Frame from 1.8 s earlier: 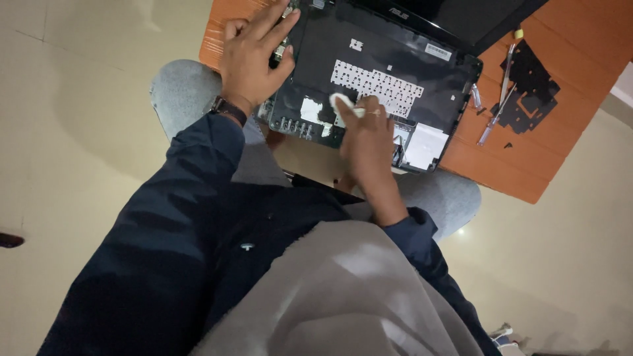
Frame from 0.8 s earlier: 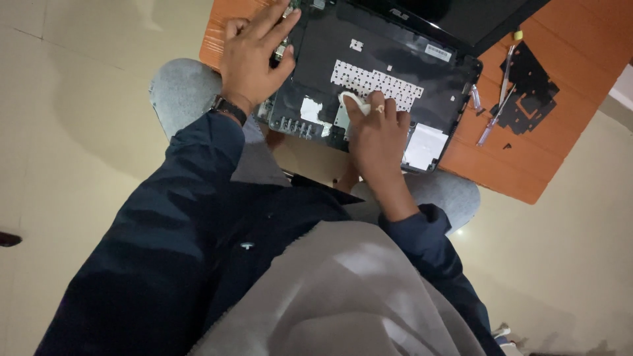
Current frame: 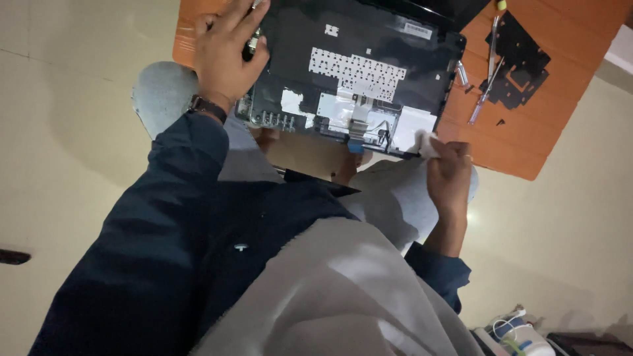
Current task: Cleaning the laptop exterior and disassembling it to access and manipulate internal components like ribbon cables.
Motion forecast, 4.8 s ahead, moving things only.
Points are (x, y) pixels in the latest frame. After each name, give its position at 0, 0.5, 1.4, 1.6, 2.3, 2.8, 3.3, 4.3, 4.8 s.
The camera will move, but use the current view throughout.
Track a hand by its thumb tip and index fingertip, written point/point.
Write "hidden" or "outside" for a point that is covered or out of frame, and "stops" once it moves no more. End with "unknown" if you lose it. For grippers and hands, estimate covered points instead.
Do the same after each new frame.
crumpled white tissue: (428, 145) (414, 138) (406, 135) (403, 139) (408, 133) (405, 139) (405, 137) (405, 147) (408, 132)
left hand: (262, 38)/(268, 3) (258, 35)/(268, 1) (257, 39)/(265, 5) (258, 39)/(265, 6) (257, 38)/(264, 17) (257, 38)/(263, 17) (257, 40)/(262, 17) (258, 41)/(264, 9) (257, 39)/(262, 17)
right hand: (433, 156)/(431, 141) (411, 144)/(419, 133) (399, 134)/(399, 132) (402, 145)/(398, 140) (401, 123)/(410, 126) (399, 134)/(408, 138) (400, 129)/(409, 137) (396, 150)/(406, 142) (401, 127)/(409, 127)

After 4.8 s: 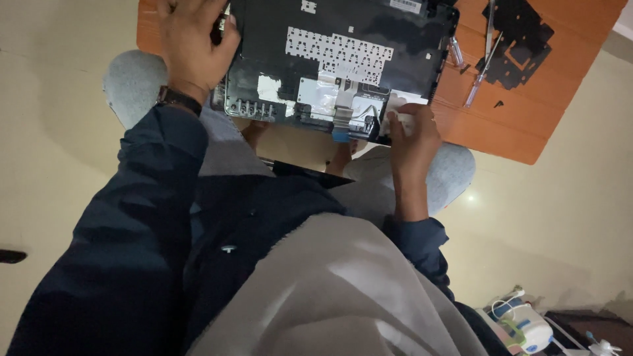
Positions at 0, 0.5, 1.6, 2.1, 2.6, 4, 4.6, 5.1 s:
crumpled white tissue: (400, 118) (394, 132) (414, 122) (445, 148) (407, 134) (401, 138) (400, 127) (396, 130)
left hand: (229, 19)/outside (232, 17)/outside (229, 16)/(228, 5) (230, 19)/(224, 15) (233, 19)/outside (229, 17)/(227, 13) (231, 14)/(226, 14) (231, 17)/outside
right hand: (392, 112)/(400, 112) (386, 130)/(389, 126) (408, 119)/(411, 117) (456, 145)/(456, 143) (405, 155)/(398, 136) (397, 156)/(393, 128) (407, 149)/(401, 118) (395, 159)/(393, 125)

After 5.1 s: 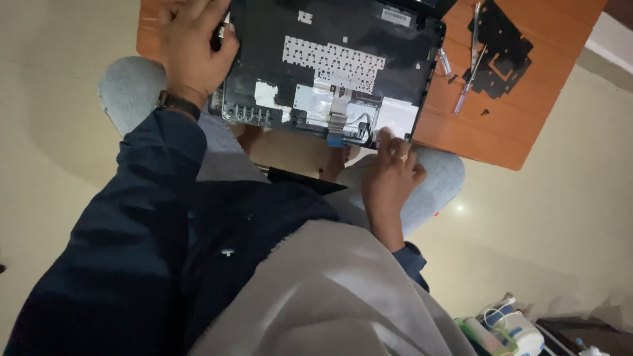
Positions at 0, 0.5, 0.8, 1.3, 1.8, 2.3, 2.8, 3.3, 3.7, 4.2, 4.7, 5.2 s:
crumpled white tissue: (387, 137) (380, 139) (381, 137) (429, 151) (339, 147) (391, 144) (394, 138) (402, 110) (379, 71) (380, 58) (387, 34) (402, 42)
right hand: (386, 165)/(383, 133) (383, 168)/(377, 133) (384, 163)/(378, 133) (442, 158)/(440, 134) (354, 153)/(343, 128) (406, 146)/(399, 122) (401, 136)/(408, 117) (407, 117)/(418, 93) (354, 86)/(367, 62) (377, 98)/(367, 50) (370, 65)/(376, 23) (382, 56)/(386, 34)

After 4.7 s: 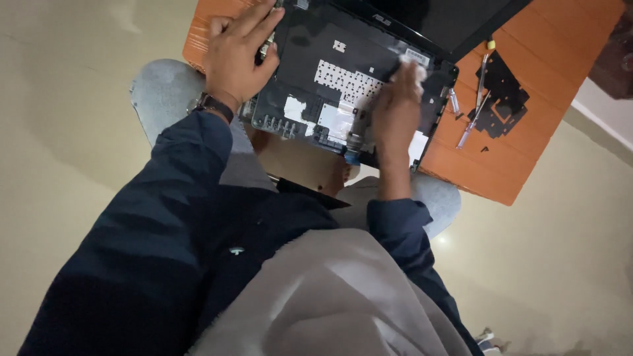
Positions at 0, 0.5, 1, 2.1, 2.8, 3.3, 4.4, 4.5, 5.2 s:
crumpled white tissue: (413, 68) (426, 77) (399, 62) (406, 62) (433, 78) (425, 117) (453, 148) (441, 142) (415, 94)
right hand: (394, 93)/(404, 58) (407, 87)/(412, 69) (367, 74)/(393, 50) (377, 66)/(395, 48) (413, 96)/(401, 83) (403, 125)/(415, 109) (455, 146)/(457, 139) (444, 142)/(446, 133) (422, 116)/(415, 89)

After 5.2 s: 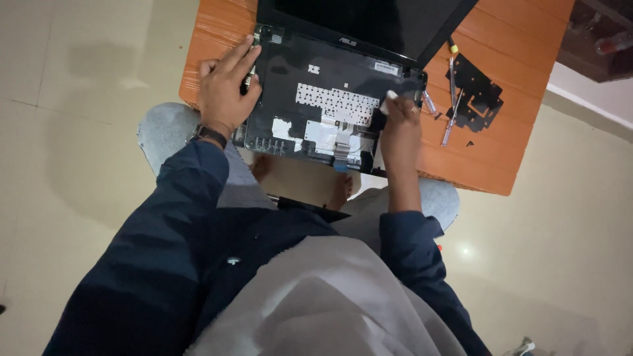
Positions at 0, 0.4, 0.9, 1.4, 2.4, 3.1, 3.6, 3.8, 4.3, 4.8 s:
crumpled white tissue: (390, 101) (385, 113) (384, 122) (390, 120) (314, 107) (296, 103) (297, 104) (299, 106) (294, 105) (407, 121)
right hand: (400, 120)/(389, 96) (390, 128)/(384, 116) (389, 141)/(382, 121) (389, 136)/(387, 121) (326, 133)/(311, 107) (309, 128)/(296, 105) (310, 133)/(298, 105) (312, 126)/(299, 107) (305, 129)/(295, 105) (417, 129)/(411, 110)

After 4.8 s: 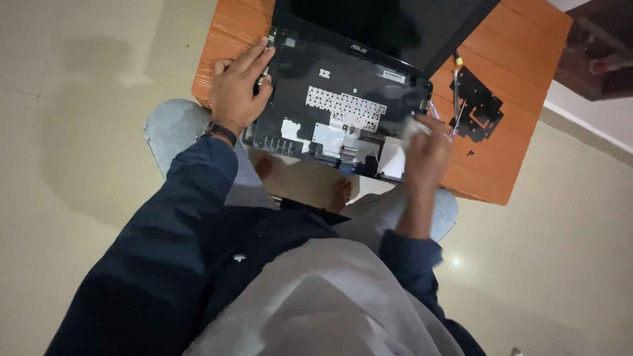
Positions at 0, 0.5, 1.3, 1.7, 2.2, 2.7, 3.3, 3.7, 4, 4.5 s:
crumpled white tissue: (413, 129) (395, 195) (459, 225) (566, 285) (493, 233) (348, 198) (317, 202) (299, 204) (288, 205) (348, 150)
black laptop keyboard panel: (341, 111) (341, 110) (410, 125) (558, 163) (490, 147) (392, 108) (350, 113) stops
left hand: (267, 76)/(274, 48) (262, 72)/(275, 46) (261, 72)/(273, 47) (261, 74)/(272, 46) (261, 73)/(272, 46) (263, 74)/(272, 48) (267, 73)/(277, 50) (286, 84)/(282, 49) (278, 76)/(281, 46) (282, 83)/(279, 49)
right hand: (423, 137)/(419, 118) (399, 175)/(403, 194) (460, 218)/(470, 208) (623, 292)/(614, 287) (525, 230)/(542, 211) (362, 165)/(359, 158) (271, 154)/(256, 146) (276, 163)/(260, 155) (280, 192)/(285, 188) (349, 152)/(356, 142)

